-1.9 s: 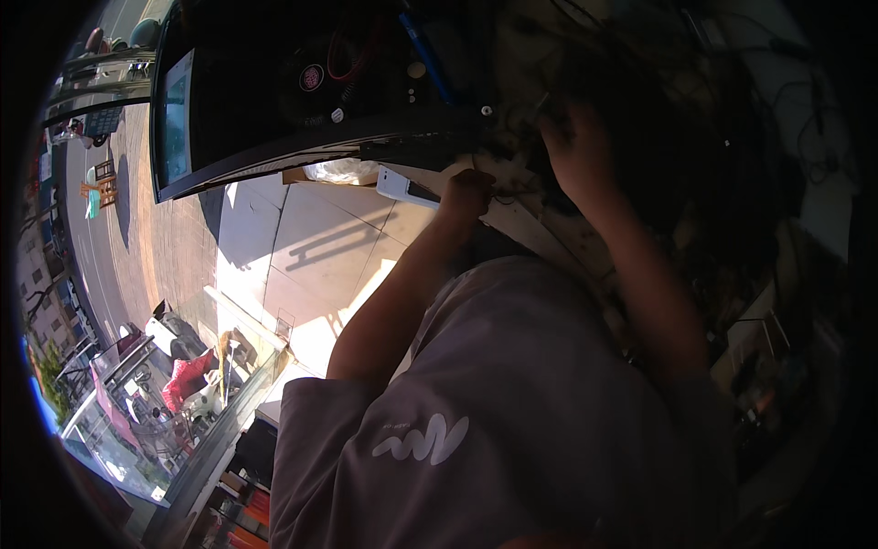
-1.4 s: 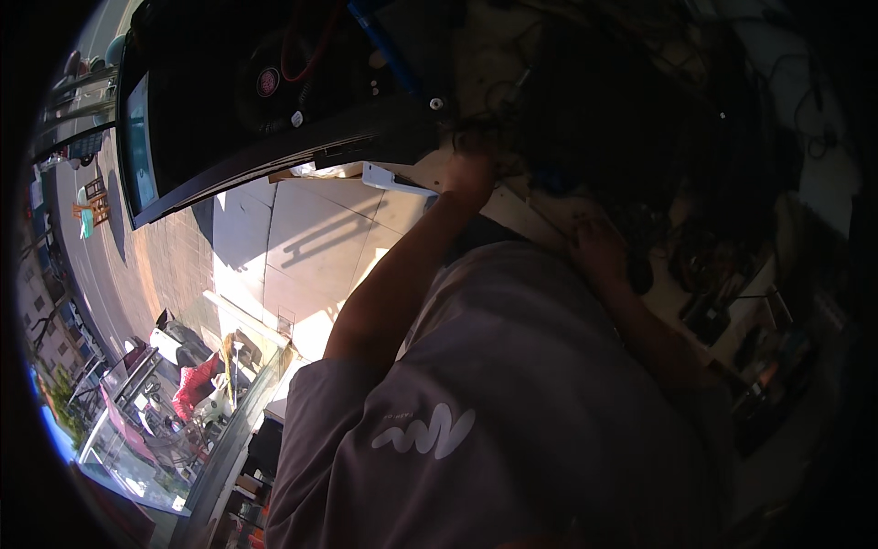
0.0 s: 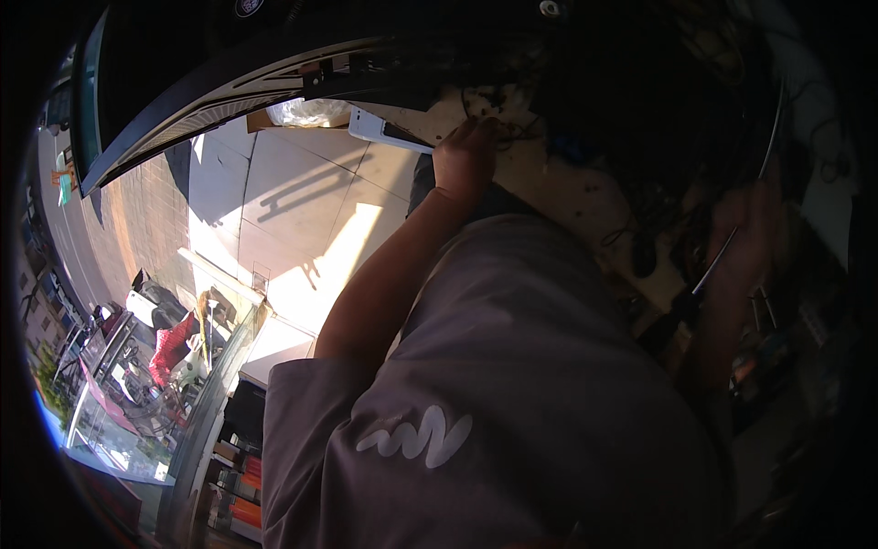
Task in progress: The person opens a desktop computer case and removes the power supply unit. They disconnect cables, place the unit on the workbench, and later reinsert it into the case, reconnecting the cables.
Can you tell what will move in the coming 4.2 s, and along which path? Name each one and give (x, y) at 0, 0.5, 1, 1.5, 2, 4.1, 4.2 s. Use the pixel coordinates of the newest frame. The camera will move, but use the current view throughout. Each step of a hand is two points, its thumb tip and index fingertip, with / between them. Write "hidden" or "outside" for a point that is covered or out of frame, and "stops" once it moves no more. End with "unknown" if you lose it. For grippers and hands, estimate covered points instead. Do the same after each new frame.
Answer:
long screwdriver with black handle: (727, 240) (725, 251) (785, 232) (699, 278) (724, 257) (628, 53) (624, 50)
left hand: (490, 137)/(496, 128) (491, 138)/(492, 129) (496, 166)/(500, 155) (338, 257)/(375, 224) (366, 240)/(382, 209) unknown
right hand: (757, 184)/(756, 151) (760, 181)/(753, 151) (751, 199)/(730, 178) (787, 335)/(748, 303) (754, 271)/(724, 248) (685, 69)/(652, 51) (685, 69)/(653, 51)

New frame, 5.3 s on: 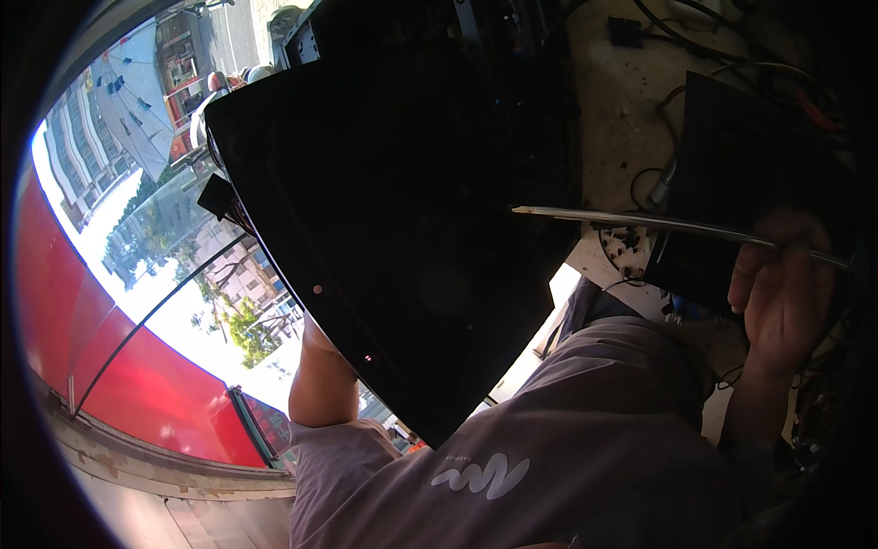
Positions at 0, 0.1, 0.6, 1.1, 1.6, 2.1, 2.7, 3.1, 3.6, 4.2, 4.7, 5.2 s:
long screwdriver with black handle: (720, 232) (716, 231) (715, 228) (698, 212) (701, 209) (703, 208) (706, 210) (702, 209) (706, 175) (731, 151) (738, 176) (747, 172)
right hand: (799, 247)/(766, 219) (798, 247)/(764, 218) (794, 242)/(761, 211) (784, 228)/(747, 196) (780, 228)/(742, 196) (781, 226)/(738, 190) (781, 227)/(738, 190) (778, 224)/(733, 185) (787, 167)/(738, 133) (744, 136)/(704, 117) (710, 148)/(662, 119) (663, 150)/(622, 136)

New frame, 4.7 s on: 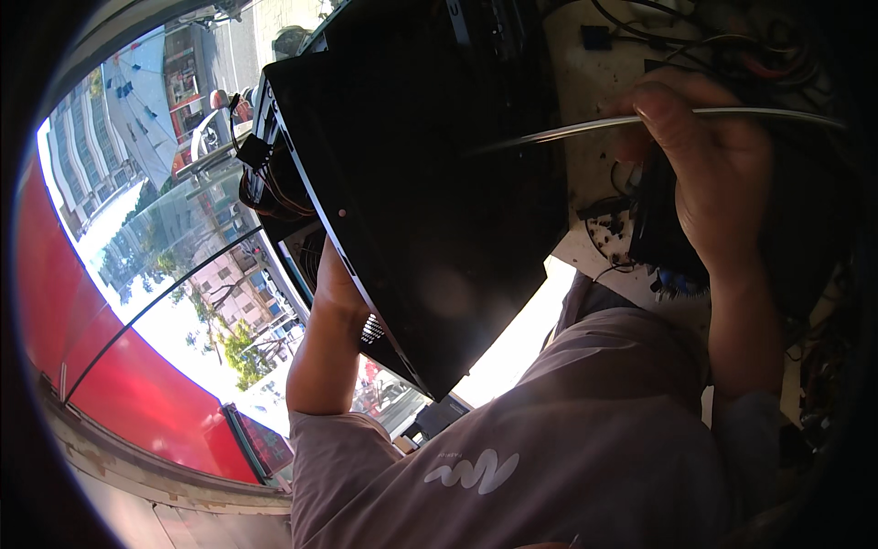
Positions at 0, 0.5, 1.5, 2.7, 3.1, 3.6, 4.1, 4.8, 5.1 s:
black desktop computer case: hidden hidden (409, 182) (382, 196) (422, 174) (359, 241) (339, 252) (344, 250) (346, 249)
long screwdriver with black handle: (686, 113) (691, 105) (674, 81) (692, 77) (762, 185) (591, 265) (552, 294) (528, 256) (537, 245)
red SATA cable: hidden hidden hidden hidden (405, 213) (405, 213) (390, 165) (433, 133) (434, 130)
right hand: (655, 91)/(617, 81) (617, 96)/(586, 98) (549, 102)/(532, 98) (703, 167)/(690, 161) (710, 264)/(704, 248) (562, 335)/(590, 249) (514, 335)/(558, 268) (495, 335)/(531, 266) (510, 328)/(541, 266)

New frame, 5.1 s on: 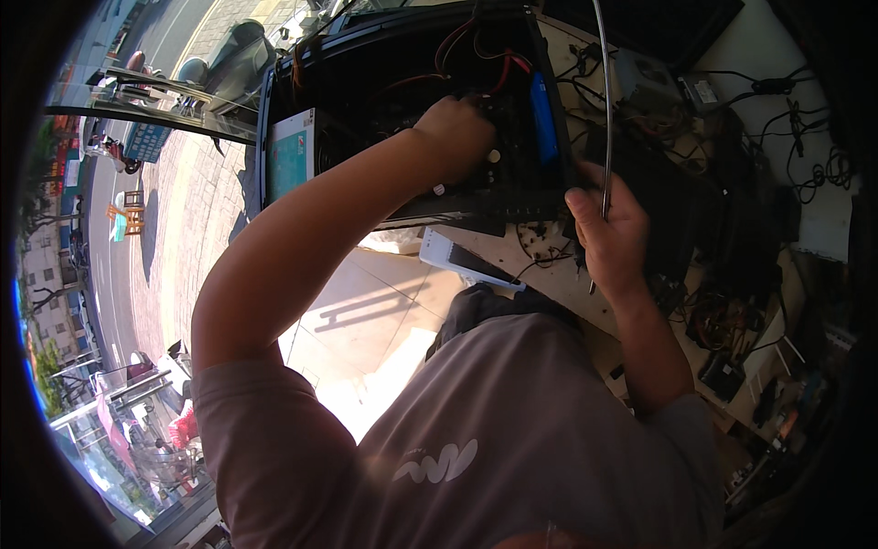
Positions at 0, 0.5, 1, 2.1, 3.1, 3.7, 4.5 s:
black desktop computer case: (418, 121) (422, 128) (408, 127) (440, 173) (439, 160) (361, 190) (361, 190)
long screwdriver with black handle: (609, 124) (647, 130) (607, 119) hidden hidden hidden hidden
yellow and black power cables: hidden hidden (269, 195) (269, 195) (269, 195) (245, 173) (275, 251)
multicolored power cable bundle: (298, 66) (298, 66) (298, 66) (298, 66) (298, 66) (329, 146) (431, 135)
red SATA cable: (488, 96) (460, 128) (460, 128) (460, 128) hidden hidden hidden
left hand: (471, 151)/(466, 147) (243, 92)/(246, 88) (295, 76)/(304, 62) (307, 260)/(280, 242) (306, 204)/(331, 207) (280, 162)/(290, 156) (263, 267)/(274, 256)
right hand: (571, 190)/(574, 167) (612, 194)/(606, 189) (551, 175)/(570, 163) (577, 137)/(579, 136) (642, 96)/(638, 89) (313, 178)/(336, 163) (414, 154)/(360, 127)

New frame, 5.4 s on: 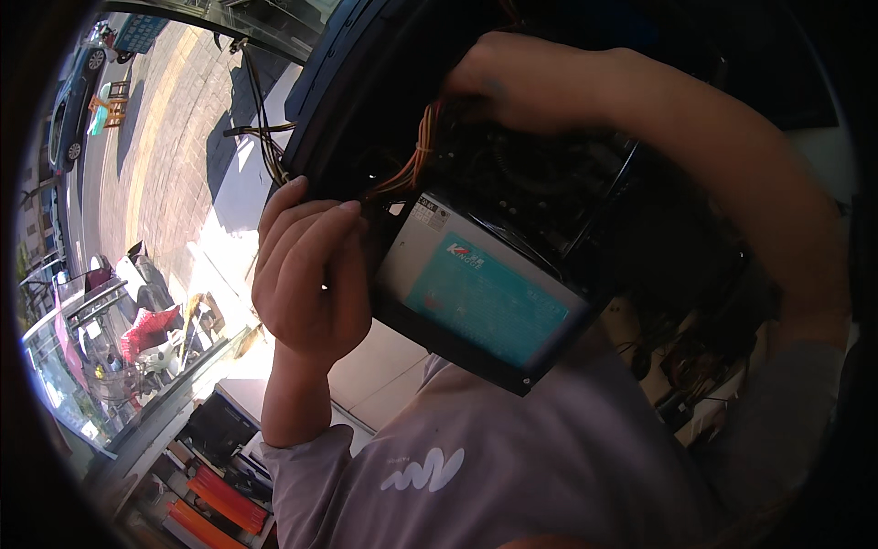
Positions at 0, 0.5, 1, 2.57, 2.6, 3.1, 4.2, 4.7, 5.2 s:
black desktop computer case: (487, 172) (476, 180) (474, 183) (463, 191) (463, 191) (461, 185) (466, 188) (473, 183) (465, 188)
yellow and black power cables: (266, 137) (248, 155) (250, 154) (248, 155) (249, 155) (249, 152) (246, 156) stops
multicolored power cable bundle: (423, 144) (420, 152) (420, 162) (418, 162) (420, 163) (422, 174) (407, 161) (399, 132) (389, 157)
left hand: (338, 223)/(352, 203) (332, 260)/(347, 236) (337, 273)/(352, 246) (338, 287)/(350, 252) (338, 286)/(351, 252) (339, 289)/(347, 254) (336, 301)/(347, 263) (337, 294)/(351, 260) (345, 312)/(347, 268)
right hand: (472, 116)/(462, 108) (471, 115)/(458, 105) (481, 122)/(458, 109) (520, 107)/(490, 94) (519, 108)/(490, 95) (503, 118)/(482, 107) (504, 114)/(490, 105) (527, 84)/(517, 79) (510, 106)/(498, 99)

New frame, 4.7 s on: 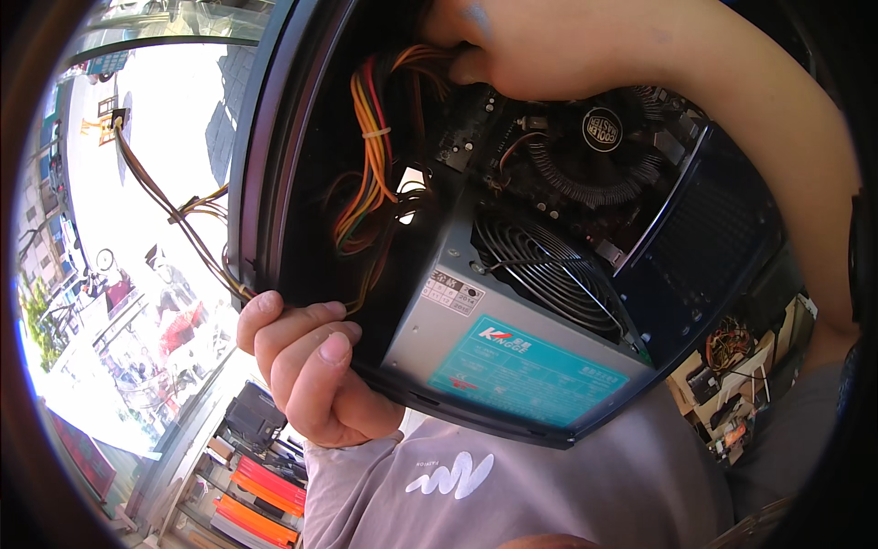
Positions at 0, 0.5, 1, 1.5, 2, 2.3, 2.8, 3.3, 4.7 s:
black desktop computer case: (494, 203) (485, 215) (485, 214) (482, 221) (477, 220) (486, 210) (566, 193) (581, 136) (532, 150)
yellow and black power cables: (181, 217) (178, 217) (176, 215) (179, 217) (179, 220) (178, 212) (183, 193) (183, 193) (205, 139)
multicolored power cable bundle: (376, 140) (373, 165) (380, 161) (388, 173) (392, 183) (397, 156) hidden hidden (417, 111)
left hand: (328, 365)/(335, 332) (339, 396)/(332, 345) (339, 402)/(330, 344) (344, 398)/(337, 345) (346, 400)/(337, 350) (343, 367)/(345, 340) (450, 139)/(497, 90) (418, 108)/(427, 97) (213, 124)/(220, 83)
right hand: (564, 47)/(547, 37) (538, 75)/(520, 63) (522, 93)/(504, 79) (528, 92)/(503, 77) (531, 87)/(503, 74) (533, 73)/(503, 59) (595, 318)/(638, 324) (589, 349)/(637, 364) (635, 267)/(664, 286)

